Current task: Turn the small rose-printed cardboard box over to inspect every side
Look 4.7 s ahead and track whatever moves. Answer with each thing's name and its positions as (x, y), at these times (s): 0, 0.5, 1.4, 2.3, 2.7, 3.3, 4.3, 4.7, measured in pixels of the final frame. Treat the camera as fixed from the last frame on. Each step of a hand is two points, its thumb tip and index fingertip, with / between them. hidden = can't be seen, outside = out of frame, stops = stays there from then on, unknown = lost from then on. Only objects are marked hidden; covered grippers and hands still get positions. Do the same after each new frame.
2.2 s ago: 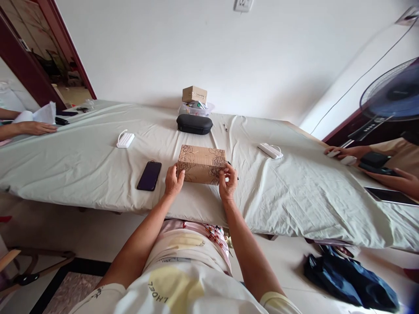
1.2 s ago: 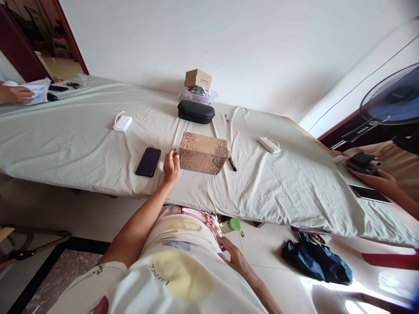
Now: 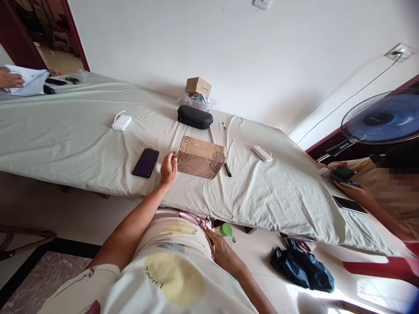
left hand: (174, 158)/(174, 154) (187, 153)/(186, 147) (185, 159)/(178, 152) (177, 156)/(175, 151) (179, 156)/(176, 149) (190, 166)/(189, 157) (193, 169)/(193, 161) (186, 163)/(188, 157)
right hand: (210, 245)/(200, 238) (212, 161)/(210, 162) (209, 168)/(214, 165) (219, 168)/(223, 162) (217, 168)/(215, 166) (217, 169)/(217, 164) (192, 177)/(192, 165) (217, 169)/(221, 162)

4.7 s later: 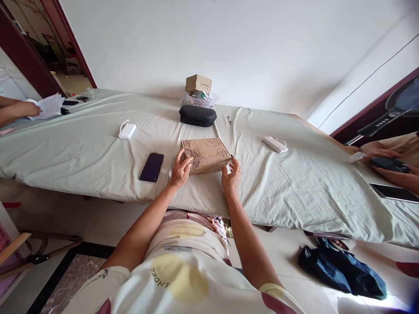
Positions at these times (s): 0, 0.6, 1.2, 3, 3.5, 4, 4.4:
left hand: (190, 164)/(192, 158) (193, 160)/(184, 150) (191, 143)/(188, 140) (196, 173)/(193, 162) (193, 173)/(192, 163) stops
right hand: (224, 166)/(228, 159) (229, 167)/(235, 159) (220, 165)/(222, 156) (214, 169)/(213, 169) (208, 178)/(209, 170) stops

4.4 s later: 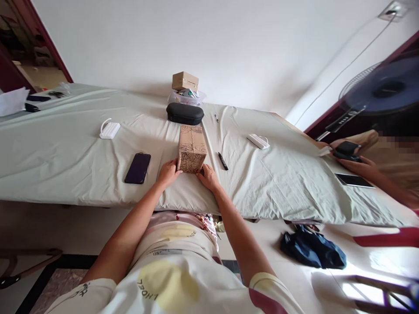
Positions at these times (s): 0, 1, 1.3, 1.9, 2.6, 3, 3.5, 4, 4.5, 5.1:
rose-printed cardboard box: (192, 149) (189, 141) (186, 140) (188, 142) (195, 143) (195, 146) stops
left hand: (180, 171)/(180, 163) (179, 159)/(175, 151) (178, 141)/(180, 135) (179, 136)/(181, 131) (186, 161)/(176, 139) (178, 167)/(175, 154) (183, 151)/(190, 147) (182, 154)/(188, 150) (176, 168)/(173, 155) (175, 159)/(170, 151)
right hand: (197, 174)/(197, 167) (206, 156)/(206, 156) (203, 137)/(200, 138) (187, 144)/(183, 142) (204, 164)/(202, 160) (199, 166)/(203, 167) (191, 166)/(190, 170) (200, 149)/(198, 148) (205, 162)/(209, 154) (215, 157)/(219, 150)

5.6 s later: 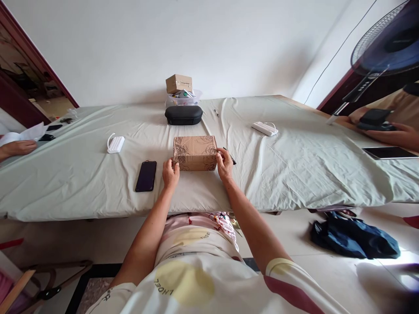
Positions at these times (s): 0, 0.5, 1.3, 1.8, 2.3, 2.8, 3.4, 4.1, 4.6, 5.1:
rose-printed cardboard box: (195, 153) (189, 152) (192, 153) (193, 151) (194, 150) (191, 150) (201, 148) (193, 147) (188, 146) (191, 145)
left hand: (176, 162)/(173, 159) (189, 167)/(181, 154) (189, 167)/(181, 152) (190, 172)/(181, 155) (186, 171)/(182, 158) (189, 169)/(178, 161) (193, 169)/(184, 161) (183, 169)/(182, 162) stops
right hand: (217, 153)/(216, 151) (196, 168)/(193, 163) (212, 155)/(211, 158) (206, 165)/(210, 163) (202, 168)/(210, 163) (197, 166)/(205, 161) (225, 154)/(220, 152) (201, 163)/(204, 160) (203, 163)/(205, 161) (212, 156)/(211, 156)

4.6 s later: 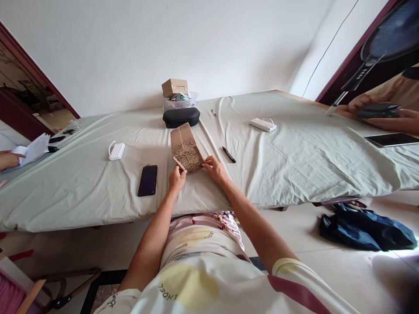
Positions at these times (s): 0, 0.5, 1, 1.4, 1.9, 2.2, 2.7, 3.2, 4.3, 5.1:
rose-printed cardboard box: (187, 148) (190, 147) (193, 154) (190, 154) (190, 154) (191, 152) (195, 153) (194, 152) (195, 150) (192, 148)
left hand: (184, 171)/(183, 168) (182, 169)/(182, 166) (177, 166)/(173, 158) (187, 166)/(183, 159) (191, 168)/(187, 159) (191, 169)/(184, 159) (183, 167)/(186, 160) (179, 165)/(174, 158) (177, 165)/(172, 160) (178, 168)/(177, 162)
right hand: (203, 164)/(204, 162) (211, 156)/(210, 156) (210, 158)/(207, 157) (201, 163)/(198, 160) (205, 162)/(201, 156) (193, 173)/(185, 167) (210, 158)/(206, 152) (213, 156)/(213, 156) (217, 157)/(219, 149) (215, 159)/(215, 151)

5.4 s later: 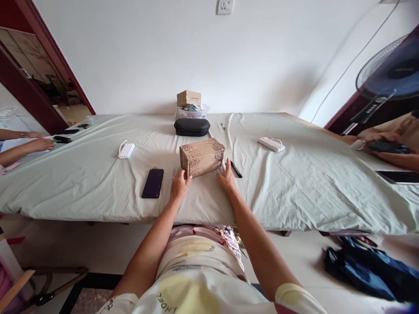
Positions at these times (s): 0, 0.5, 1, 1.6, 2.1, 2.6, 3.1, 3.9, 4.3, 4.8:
left hand: (188, 176)/(186, 172) (182, 176)/(183, 175) (180, 180)/(181, 175) (186, 178)/(182, 174) (189, 178)/(182, 175) (188, 178)/(182, 176) (188, 178)/(182, 176) (184, 172)/(181, 168) (183, 172)/(183, 167) (196, 178)/(199, 167)
right hand: (217, 173)/(223, 160) (218, 176)/(219, 170) (218, 179)/(221, 177) (216, 179)/(220, 176) (217, 179)/(221, 178) (217, 180)/(220, 177) (216, 179)/(221, 177) (224, 171)/(224, 168) (224, 171)/(222, 170) (214, 176)/(210, 166)

